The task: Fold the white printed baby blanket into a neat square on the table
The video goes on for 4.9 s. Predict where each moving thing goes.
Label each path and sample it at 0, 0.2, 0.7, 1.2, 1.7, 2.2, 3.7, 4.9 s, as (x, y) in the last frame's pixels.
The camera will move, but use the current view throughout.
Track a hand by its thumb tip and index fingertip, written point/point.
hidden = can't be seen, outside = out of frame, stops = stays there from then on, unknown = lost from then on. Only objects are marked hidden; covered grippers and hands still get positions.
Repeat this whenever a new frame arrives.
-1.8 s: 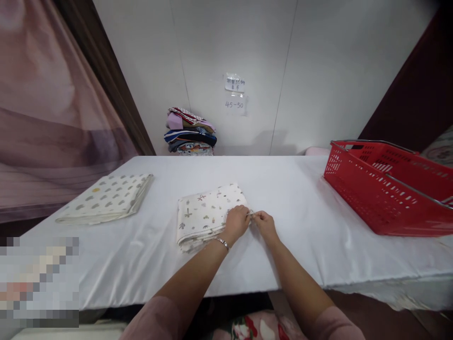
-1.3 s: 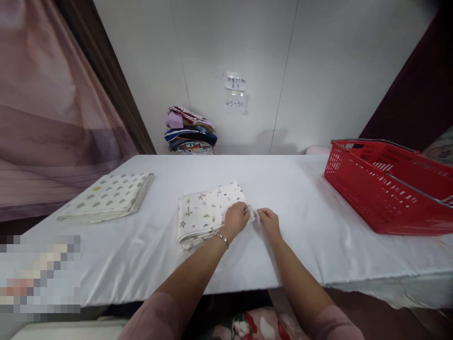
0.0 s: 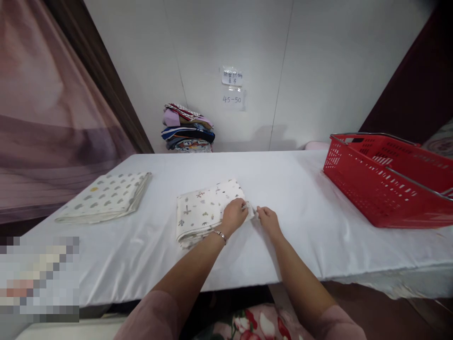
left hand: (245, 209)/(245, 208) (244, 209)/(244, 208) (244, 209)/(246, 209) (243, 207)/(244, 204) (244, 208)/(245, 205) (247, 212)/(247, 210) (189, 237)/(187, 227) (210, 220)/(208, 209)
right hand: (258, 207)/(257, 215) (250, 213)/(254, 221) (251, 208)/(253, 213) (255, 209)/(255, 217) (248, 213)/(253, 220) (251, 209)/(254, 213) stops

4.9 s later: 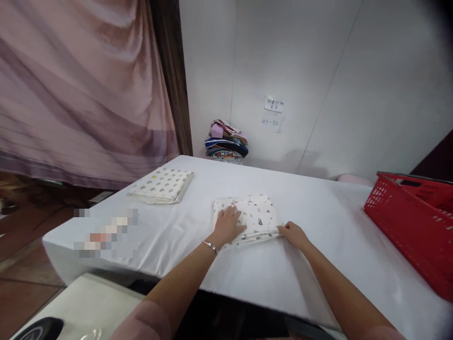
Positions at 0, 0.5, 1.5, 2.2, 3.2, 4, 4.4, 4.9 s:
white printed baby blanket: (248, 218) (243, 220) (244, 221) (236, 214) stops
left hand: (243, 226)/(241, 215) (244, 231)/(241, 218) (227, 211)/(219, 203) (216, 200)/(209, 196) (206, 223)/(208, 218) (203, 218)/(207, 219) (203, 218)/(204, 219) (203, 219)/(204, 222)
right hand: (280, 227)/(284, 231) (249, 211)/(252, 200) (257, 210)/(259, 202) (256, 210)/(259, 203) (236, 225)/(233, 224) (230, 230)/(225, 229) (210, 225)/(208, 226) (208, 225)/(207, 224)

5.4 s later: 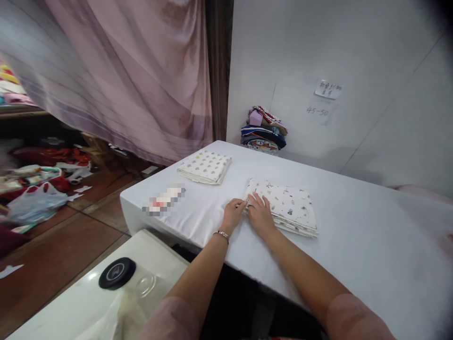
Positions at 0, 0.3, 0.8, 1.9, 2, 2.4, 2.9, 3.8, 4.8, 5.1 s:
left hand: (247, 202)/(247, 205) (247, 206)/(247, 204) (245, 205)/(247, 204) (245, 207)/(247, 203) (245, 206)/(247, 203) (245, 208)/(248, 201) (253, 209)/(257, 205) (247, 209)/(251, 203) (286, 220)/(288, 217) (284, 218)/(285, 216)
right hand: (250, 210)/(246, 210) (251, 208)/(247, 209) (252, 211)/(248, 211) (249, 212)/(245, 212) (254, 214)/(250, 214) (279, 216)/(273, 215) (276, 218)/(273, 217) (284, 221)/(280, 219) (314, 229)/(310, 220) (319, 230)/(314, 222)

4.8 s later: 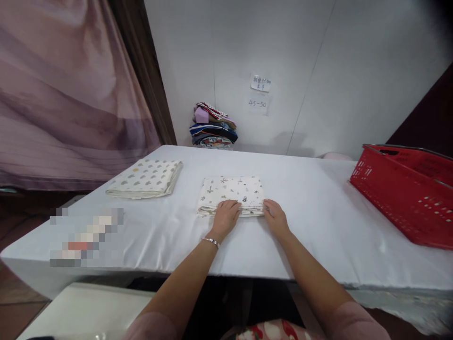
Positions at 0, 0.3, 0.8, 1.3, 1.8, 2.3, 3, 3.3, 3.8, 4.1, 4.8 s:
left hand: (240, 210)/(242, 207) (239, 209)/(240, 207) (239, 209)/(240, 207) (239, 209)/(240, 207) (239, 210)/(240, 207) (236, 208)/(239, 206) (236, 209)/(238, 207) (236, 208)/(237, 207) (235, 210)/(237, 205) (233, 211)/(235, 205) (225, 206)/(230, 203)
right hand: (266, 210)/(262, 203) (270, 209)/(265, 203) (267, 208)/(262, 204) (266, 210)/(259, 208) (264, 207)/(258, 207) (268, 208)/(262, 209) (268, 212)/(264, 212) (266, 214)/(265, 213) (267, 207)/(266, 208) stops

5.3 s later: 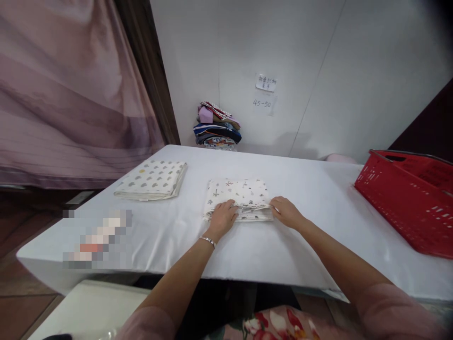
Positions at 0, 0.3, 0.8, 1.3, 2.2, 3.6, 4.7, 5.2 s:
left hand: (236, 214)/(238, 211) (236, 213)/(236, 214) (231, 212)/(235, 214) (231, 215)/(236, 214) (233, 216)/(237, 213) (221, 215)/(230, 210) (210, 212)/(217, 206) (207, 212)/(209, 212)
right hand: (272, 207)/(270, 210) (272, 207)/(270, 209) (271, 210)/(268, 211) (271, 217)/(268, 218) (272, 210)/(268, 209) (273, 215)/(268, 212) stops

